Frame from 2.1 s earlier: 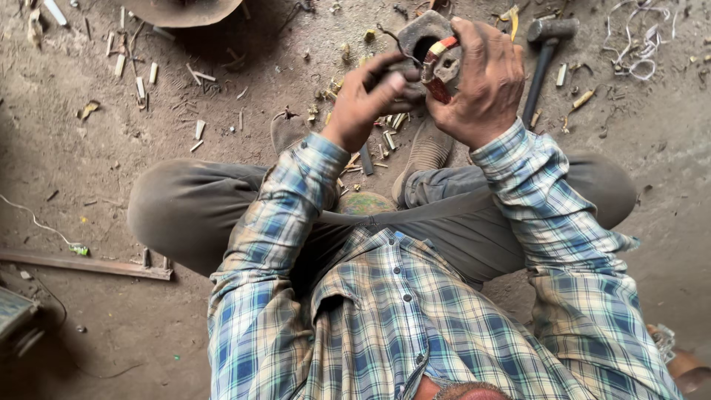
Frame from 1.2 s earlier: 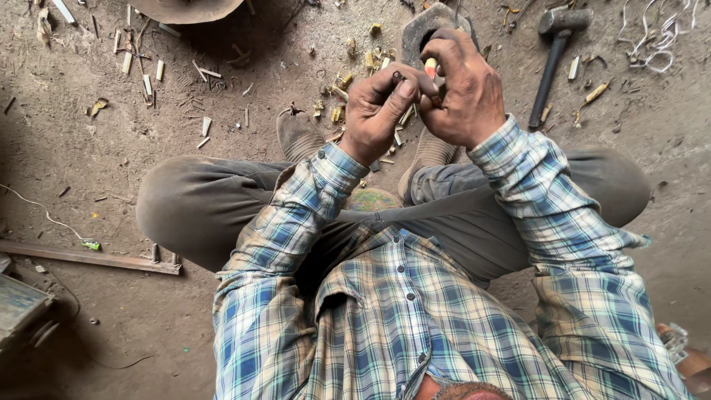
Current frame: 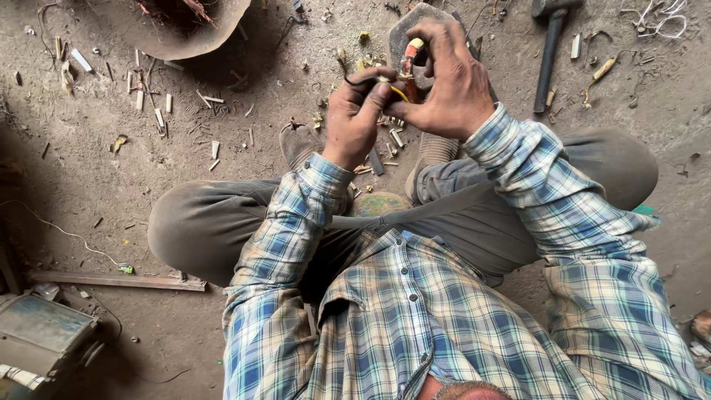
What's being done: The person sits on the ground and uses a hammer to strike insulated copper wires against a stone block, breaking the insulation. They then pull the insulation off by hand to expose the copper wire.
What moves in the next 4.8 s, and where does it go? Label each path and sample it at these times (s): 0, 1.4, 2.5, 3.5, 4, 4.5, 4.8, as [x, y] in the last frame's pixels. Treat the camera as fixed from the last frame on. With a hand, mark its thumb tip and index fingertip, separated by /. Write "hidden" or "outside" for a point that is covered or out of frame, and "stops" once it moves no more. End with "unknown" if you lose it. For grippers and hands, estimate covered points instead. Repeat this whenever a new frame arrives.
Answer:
copper wire coil: [411, 67] [381, 97] [402, 104] [423, 35] [415, 48] [370, 91] [369, 63]
yellow-sleeved black lead wire: [389, 87] [324, 59] [430, 122] [415, 70] [406, 106] [386, 126] [359, 106]
left hand: [384, 85]/[388, 69] [326, 69]/[342, 72] [442, 131]/[441, 125] [411, 133]/[415, 115] outside unknown
right hand: [392, 106]/[418, 34] [409, 124]/[377, 70] [393, 72]/[405, 74] [406, 52]/outside [410, 78]/[420, 27] [372, 121]/[356, 81] [364, 93]/[358, 25]

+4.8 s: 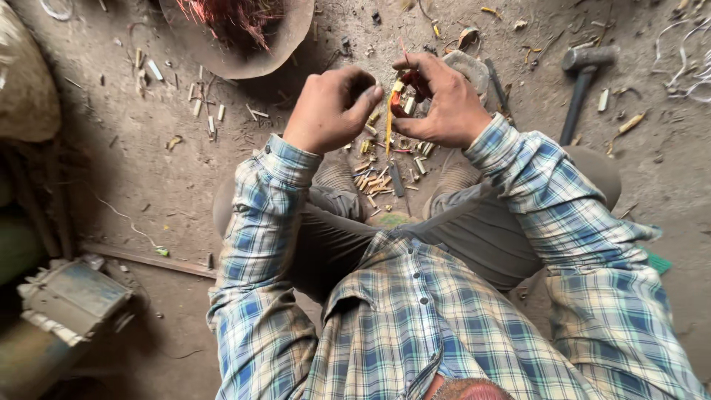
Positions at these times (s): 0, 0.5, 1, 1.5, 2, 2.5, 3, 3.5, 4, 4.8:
copper wire coil: [402, 96] [398, 95] [404, 101] [399, 96] [396, 95] [404, 102] [406, 107] [403, 105] [428, 89] [431, 88]
yellow-sleeved black lead wire: [389, 131] [378, 167] [381, 169] [380, 109] [383, 170] [377, 163] [383, 138] [383, 128] [418, 136] [490, 66]
left hand: [380, 88]/[373, 82] [397, 85]/[381, 81] [396, 93]/[397, 86] [394, 91]/[378, 80] [395, 94]/[382, 89] [389, 89]/[373, 92] [376, 81]/[376, 82] [388, 79]/[382, 89] [408, 68]/[411, 81] [413, 55]/[418, 75]
right hand: [395, 120]/[398, 64] [391, 109]/[396, 55] [395, 106]/[395, 56] [394, 104]/[400, 47] [393, 108]/[391, 51] [394, 110]/[404, 56] [393, 119]/[403, 66] [393, 116]/[407, 68] [412, 109]/[435, 53] [450, 69]/[417, 39]

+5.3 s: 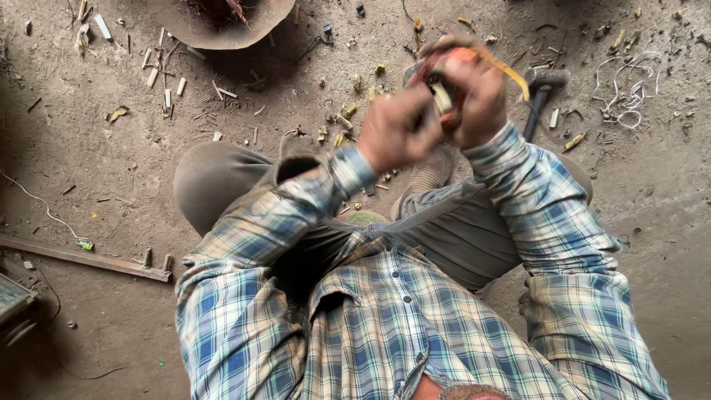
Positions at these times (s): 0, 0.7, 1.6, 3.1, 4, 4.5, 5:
copper wire coil: [444, 78] [472, 81] [450, 95] [503, 77] [467, 94] [436, 99] [450, 65]
yellow-sleeved black lead wire: [513, 76] [556, 69] [522, 96] [587, 80] [553, 98] [505, 140] [507, 70]
left hand: [438, 131]/[430, 131] [397, 133]/[391, 131] [438, 136]/[442, 112] [414, 139]/[417, 131] [431, 111]/[434, 107] [416, 106]/[411, 112] [452, 197]/[444, 183]
right hand: [463, 53]/[445, 44] [525, 33]/[473, 37] [483, 70]/[445, 60] [554, 47]/[518, 22] [485, 88]/[475, 54] [457, 99]/[455, 69] [468, 44]/[466, 27]

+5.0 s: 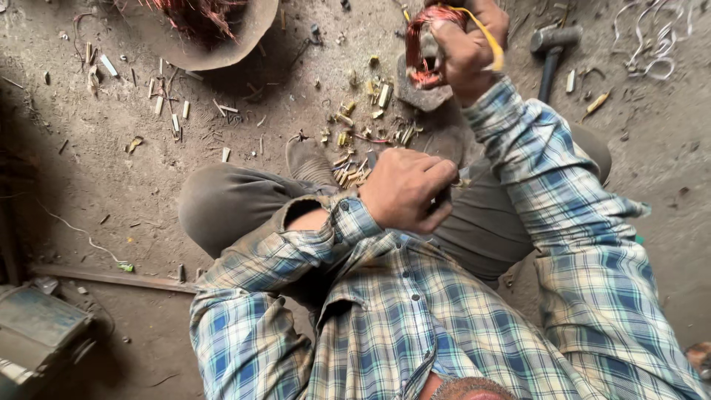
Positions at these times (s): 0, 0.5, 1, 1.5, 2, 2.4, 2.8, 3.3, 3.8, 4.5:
copper wire coil: [430, 47] [439, 52] [450, 49] [451, 59] [429, 73] [420, 78] [420, 76] [469, 26] [418, 102] [421, 111]
yellow-sleeved black lead wire: [491, 42] [523, 49] [524, 54] [522, 68] [482, 96] [459, 101] [459, 98] [532, 34] [469, 75] [463, 97]
left hand: [446, 186]/[435, 174] [409, 102]/[398, 90] [409, 81]/[406, 75] [387, 74]/[399, 49] [406, 91]/[396, 103] [406, 103]/[400, 114] [416, 140]/[407, 147] [358, 60]/[357, 75] [381, 71]/[374, 66] [367, 81]/[348, 100]
right hand: [446, 21]/[441, 3] [466, 30]/[457, 5] [476, 22]/[471, 6] [469, 36]/[467, 17] [443, 44]/[439, 27] [434, 46]/[432, 32] [437, 36]/[437, 24] outside [424, 72]/[403, 57] [416, 65]/[416, 71]

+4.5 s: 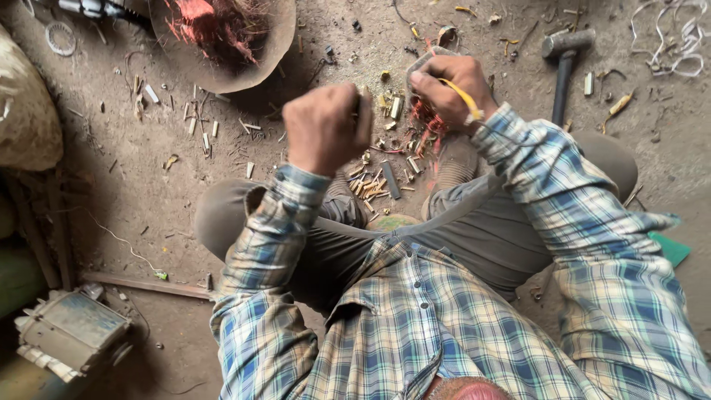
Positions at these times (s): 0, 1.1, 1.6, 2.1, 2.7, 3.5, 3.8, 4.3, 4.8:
copper wire coil: [427, 118] [395, 92] [362, 66] [301, 45] [314, 29] [411, 97] [414, 109] stops
yellow-sleeved black lead wire: [467, 100] [479, 82] [412, 7] outside hidden hidden hidden hidden hidden
left hand: [368, 95]/[352, 115] [375, 94]/[382, 72] [345, 63]/[352, 49] [283, 43]/[285, 24] [330, 52]/[343, 38] [419, 106]/[418, 116] [419, 115]/[421, 126] [425, 113]/[418, 123] [411, 102]/[401, 117]
right hand: [416, 76]/[418, 81] [435, 77]/[424, 41] [518, 29]/[515, 23] [534, 16]/outside [481, 45]/[474, 33] [443, 86]/[438, 52] [432, 108]/[422, 90] [472, 91]/[458, 78] [522, 88]/[503, 69]

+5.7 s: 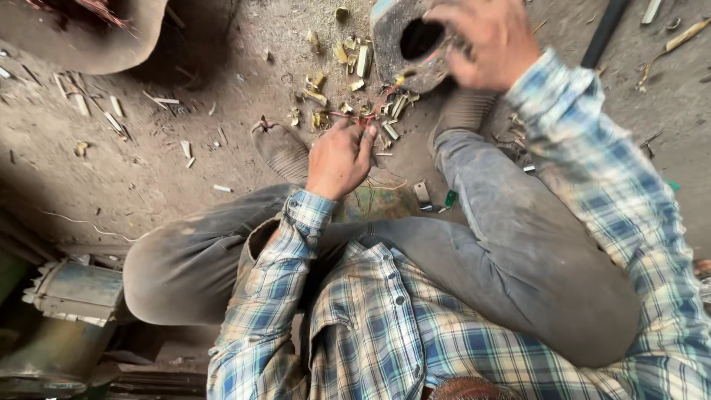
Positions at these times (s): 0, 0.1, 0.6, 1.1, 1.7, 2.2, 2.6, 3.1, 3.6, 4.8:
copper wire coil: [362, 120] [365, 117] [376, 121] [396, 137] [375, 125] [380, 137] [373, 123] [375, 116] [367, 103] [372, 99]
yellow-sleeved black lead wire: hidden hidden hidden hidden hidden [402, 82] [397, 57] [379, 73] [395, 69] [395, 83]
left hand: [373, 131]/[363, 140] [376, 129]/[365, 139] [387, 142]/[374, 142] [395, 162]/[381, 161] [381, 149]/[367, 153] [398, 170]/[384, 164] [402, 156]/[381, 147] [404, 142]/[393, 117] [396, 142]/[383, 108] [398, 144]/[390, 115]
right hand: [455, 51]/[438, 25] [434, 70]/[421, 46] [429, 81]/[425, 77] [444, 73]/[436, 77] [428, 105]/[427, 76] [434, 106]/[438, 96] [434, 107]/[444, 103] [414, 131]/[411, 121] [408, 129]/[396, 107] [406, 129]/[407, 106]

